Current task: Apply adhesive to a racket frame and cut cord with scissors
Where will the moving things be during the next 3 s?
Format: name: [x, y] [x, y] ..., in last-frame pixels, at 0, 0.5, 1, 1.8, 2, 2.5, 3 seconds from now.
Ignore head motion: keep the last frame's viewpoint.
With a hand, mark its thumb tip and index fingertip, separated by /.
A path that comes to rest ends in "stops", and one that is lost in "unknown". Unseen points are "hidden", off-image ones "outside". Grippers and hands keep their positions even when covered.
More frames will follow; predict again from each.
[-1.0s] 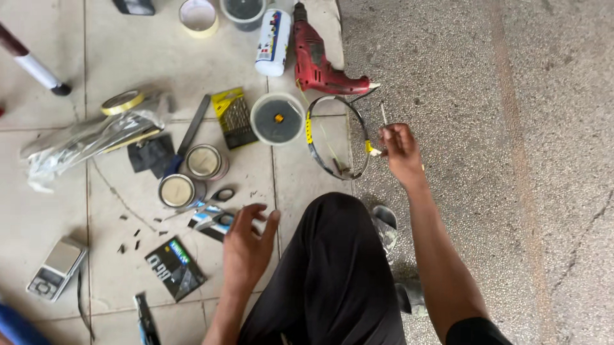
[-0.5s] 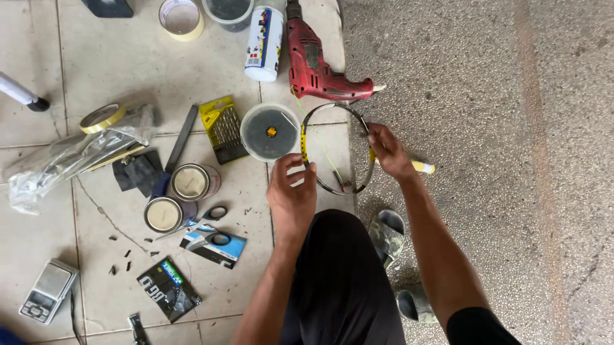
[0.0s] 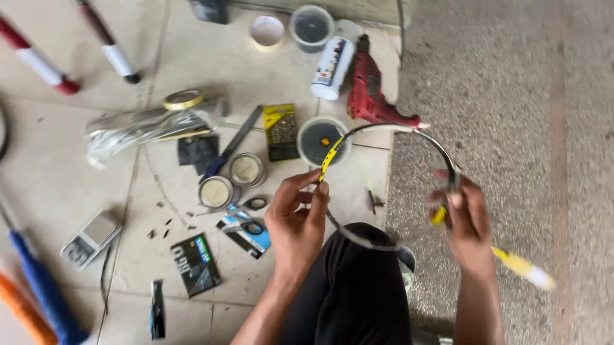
black and yellow badminton racket: [443, 209] outside outside outside outside [311, 330] outside
thin metal file tool: [451, 184] outside outside [298, 320] [317, 315] outside outside
left hand: [322, 186]/[321, 177] outside outside outside outside [305, 339]/[294, 327] outside
right hand: [453, 199]/[447, 183] outside outside [301, 340]/[296, 328] [308, 337]/[310, 325] outside/[359, 325] outside

